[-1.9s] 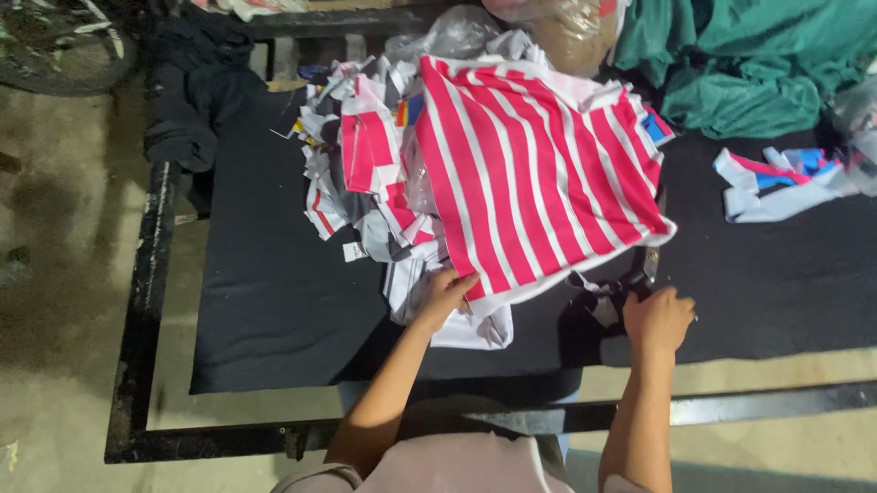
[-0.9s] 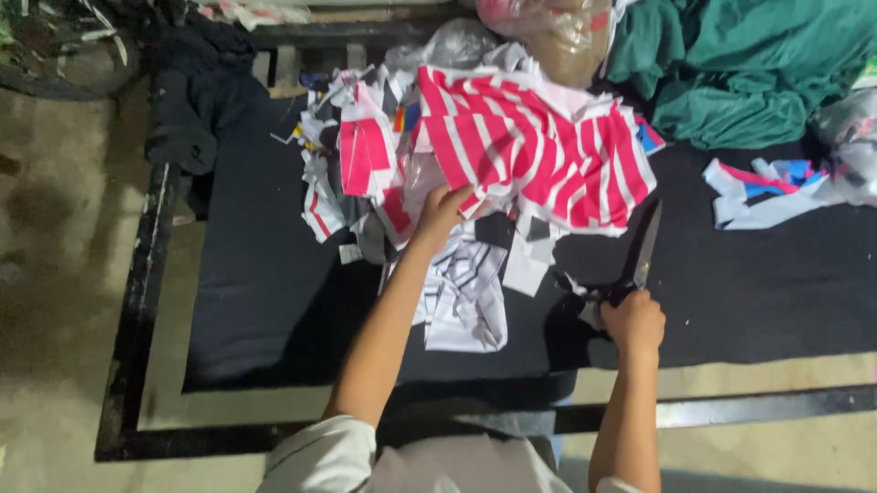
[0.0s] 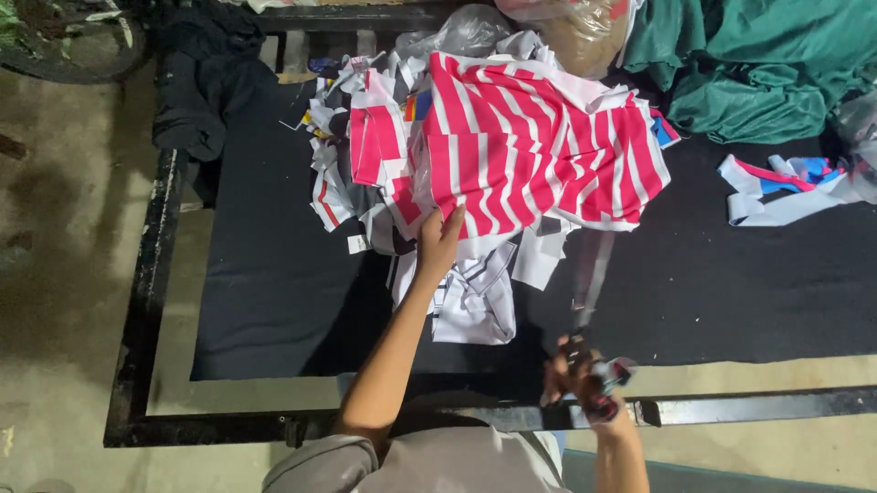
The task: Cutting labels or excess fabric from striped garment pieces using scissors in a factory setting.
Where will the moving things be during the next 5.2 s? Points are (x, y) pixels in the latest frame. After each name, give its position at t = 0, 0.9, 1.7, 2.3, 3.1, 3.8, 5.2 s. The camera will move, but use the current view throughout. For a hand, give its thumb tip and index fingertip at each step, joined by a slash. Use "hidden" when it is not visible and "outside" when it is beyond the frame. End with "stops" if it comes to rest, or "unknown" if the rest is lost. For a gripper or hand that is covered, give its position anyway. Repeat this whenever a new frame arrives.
large tailor scissors: (581, 329) (502, 348) (498, 327) stops
left hand: (463, 208)/(460, 224) (467, 194)/(465, 198) (457, 213)/(462, 216) (457, 217)/(457, 207) (446, 217)/(444, 205) (449, 221)/(452, 213) (456, 214)/(454, 206)
right hand: (623, 363)/(566, 344) (508, 392)/(493, 389) (507, 383)/(490, 365) (493, 378)/(489, 360) (483, 378)/(475, 363) (480, 373)/(476, 363) (483, 369)/(485, 369)

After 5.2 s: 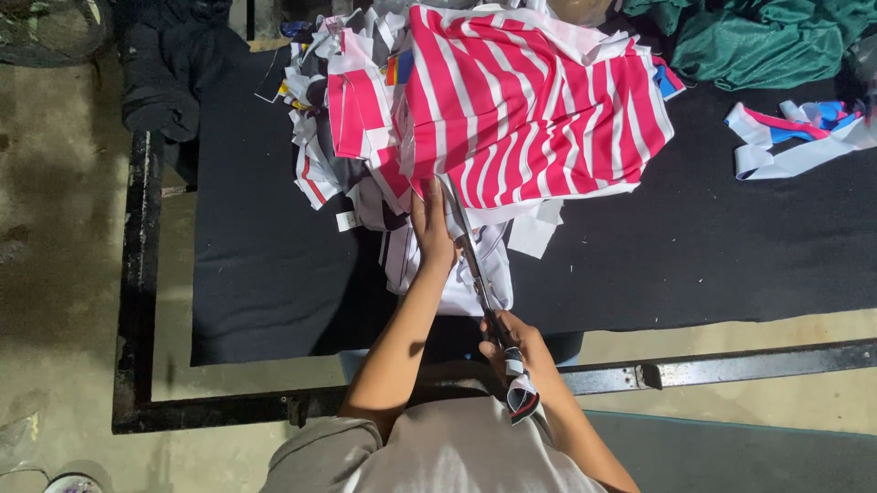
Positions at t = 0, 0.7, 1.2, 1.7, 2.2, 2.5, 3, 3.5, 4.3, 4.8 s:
pink and white striped fabric piece: (529, 107) (529, 106) (530, 106) (530, 108) (532, 112) (531, 111) (519, 149) (508, 186) (476, 247) (489, 260)
large tailor scissors: (484, 299) (483, 297) (484, 297) (570, 318) (638, 278) stops
left hand: (440, 184)/(439, 175) (444, 185)/(437, 176) (443, 182)/(438, 174) (423, 173)/(415, 168) (427, 183)/(436, 172) (450, 192)/(457, 210) (467, 244)/(475, 237) (444, 203)/(462, 203) (441, 213)/(437, 187) (381, 182)/(389, 151)
right hand: (476, 344)/(479, 344) (475, 341)/(474, 340) (472, 342)/(475, 344) (570, 365)/(565, 338) (606, 309)/(625, 314) (560, 264)/(565, 246) (504, 261)/(505, 267) (549, 262)/(526, 264) (538, 248)/(540, 203) (607, 235)/(595, 229)

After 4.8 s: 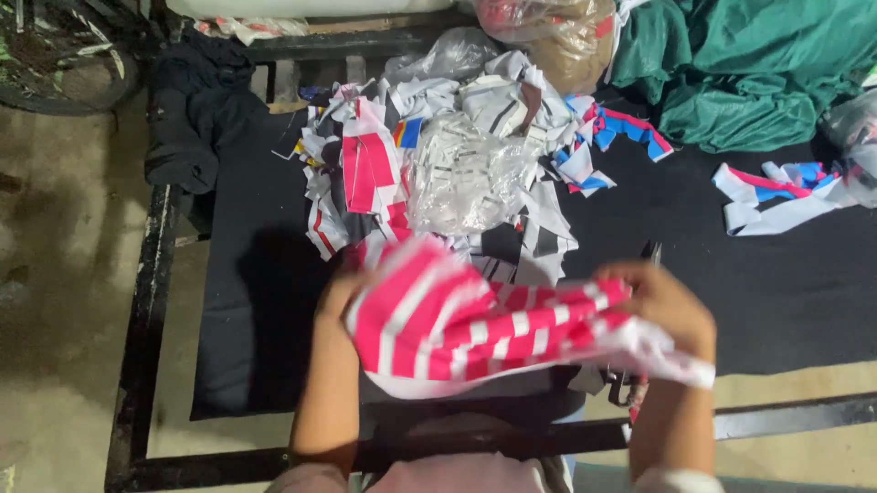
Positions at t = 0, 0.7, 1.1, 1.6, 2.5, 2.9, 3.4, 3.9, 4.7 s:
pink and white striped fabric piece: (493, 322) (557, 147) (546, 169) (563, 224) (547, 177) (531, 212) (531, 215) (529, 190) (520, 192)
left hand: (391, 247)/(399, 217) (454, 153)/(458, 158) (475, 217)/(473, 219) (469, 228)/(488, 226) (512, 69)/(488, 24) (463, 254)/(443, 273) (476, 270)/(479, 272) (445, 240)/(455, 230) (459, 248)/(471, 262)
right hand: (605, 298)/(594, 292) (531, 198)/(528, 216) (490, 251)/(482, 256) (577, 351)/(563, 345) (542, 291)/(536, 275) (498, 311)/(492, 296) (536, 285)/(548, 271) (594, 176)/(599, 169) (509, 282)/(502, 300)

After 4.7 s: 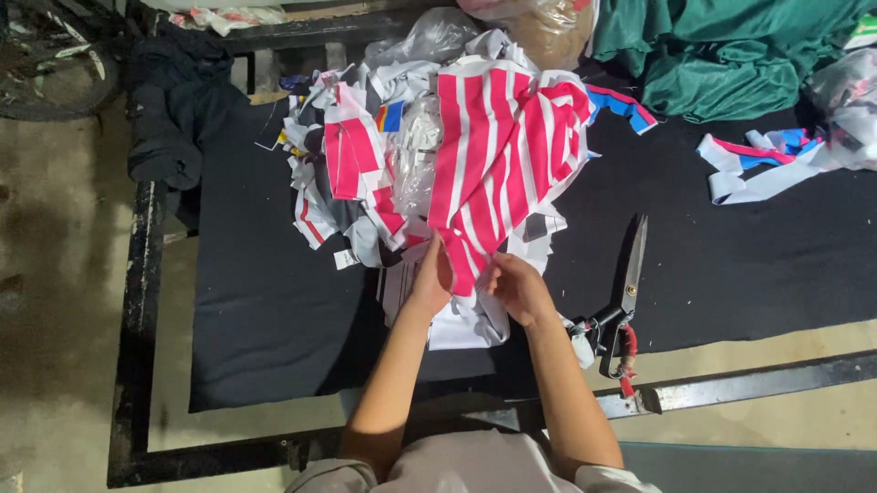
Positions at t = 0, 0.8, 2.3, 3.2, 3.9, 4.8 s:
pink and white striped fabric piece: (504, 162) (510, 165) (480, 179) (484, 186) (472, 179) (459, 183)
left hand: (445, 220)/(458, 233) (473, 247)/(472, 250) (434, 244)/(437, 260) (472, 262)/(473, 266) (457, 257)/(454, 248) (450, 262)/(445, 252)
right hand: (498, 253)/(492, 271) (491, 260)/(489, 280) (489, 265)/(494, 269) (483, 277)/(500, 265) (584, 311)/(593, 315) (596, 324)/(599, 330)

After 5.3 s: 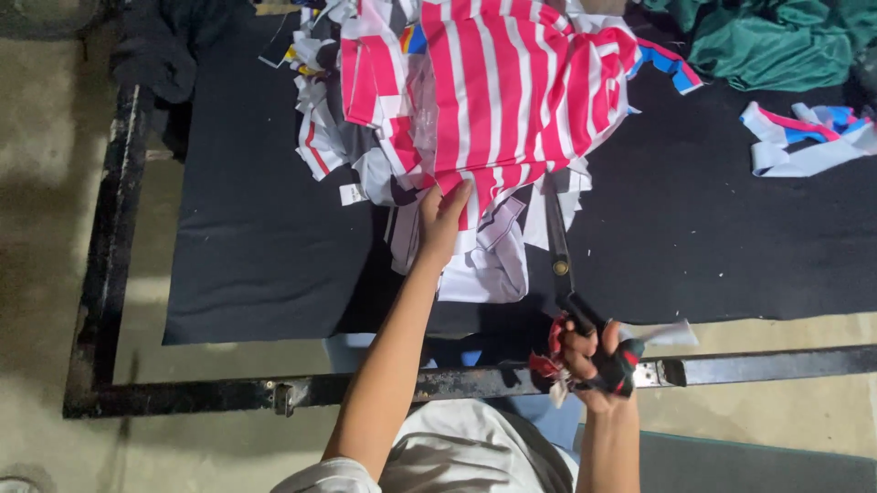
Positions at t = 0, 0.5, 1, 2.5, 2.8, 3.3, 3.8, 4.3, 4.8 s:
large tailor scissors: (567, 290) (549, 330) (513, 326) (510, 299) stops
left hand: (472, 181)/(469, 177) (468, 181)/(460, 175) (474, 182)/(469, 178) (475, 191)/(465, 183) (477, 191)/(471, 178) (474, 190)/(465, 176) (475, 191)/(466, 178) stops
right hand: (615, 323)/(577, 322) (599, 398)/(542, 384) (555, 411)/(512, 401) (500, 352)/(500, 353) (498, 350)/(499, 347) (496, 343)/(495, 345) (497, 341)/(497, 348) (502, 334)/(499, 343) (500, 334)/(501, 346)

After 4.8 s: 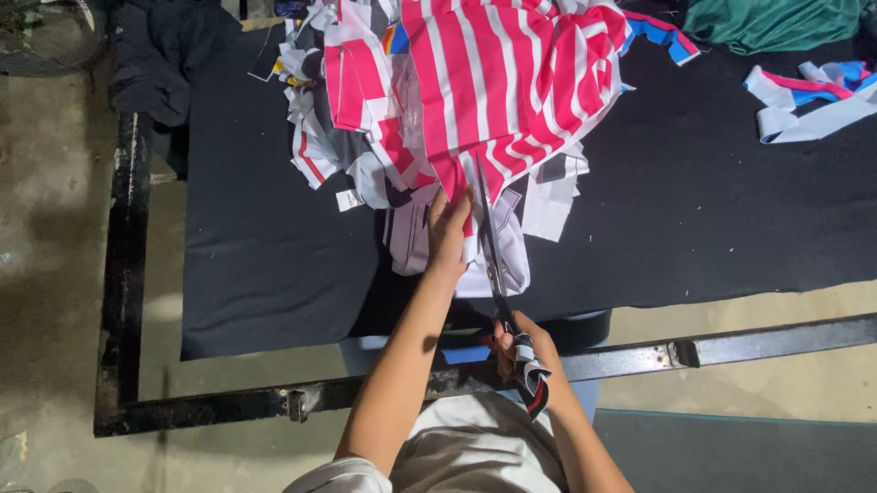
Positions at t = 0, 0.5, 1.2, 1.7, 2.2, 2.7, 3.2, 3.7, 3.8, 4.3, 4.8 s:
pink and white striped fabric piece: (507, 82) (504, 82) (505, 83) (505, 82) (503, 82) (505, 83) (503, 91) (511, 90) (511, 97) (521, 98) (540, 102)
large tailor scissors: (499, 294) (497, 295) (498, 296) (497, 296) (512, 307) (648, 275) (653, 208) stops
left hand: (466, 195)/(459, 180) (468, 195)/(462, 178) (467, 192)/(464, 174) (467, 194)/(464, 176) (474, 197)/(469, 176) (469, 189)/(456, 176) (483, 192)/(479, 176) (507, 207)/(502, 208) (502, 201)/(487, 204) (488, 213)/(488, 183) (544, 241)/(553, 214)
right hand: (496, 331)/(500, 343) (497, 334)/(500, 346) (495, 331)/(499, 346) (496, 333)/(498, 348) (515, 365)/(522, 362) (635, 311)/(638, 332) (629, 228)/(649, 221) (518, 232)/(516, 213) (512, 242)/(508, 228) (502, 224)/(521, 187) (481, 154)/(485, 105)

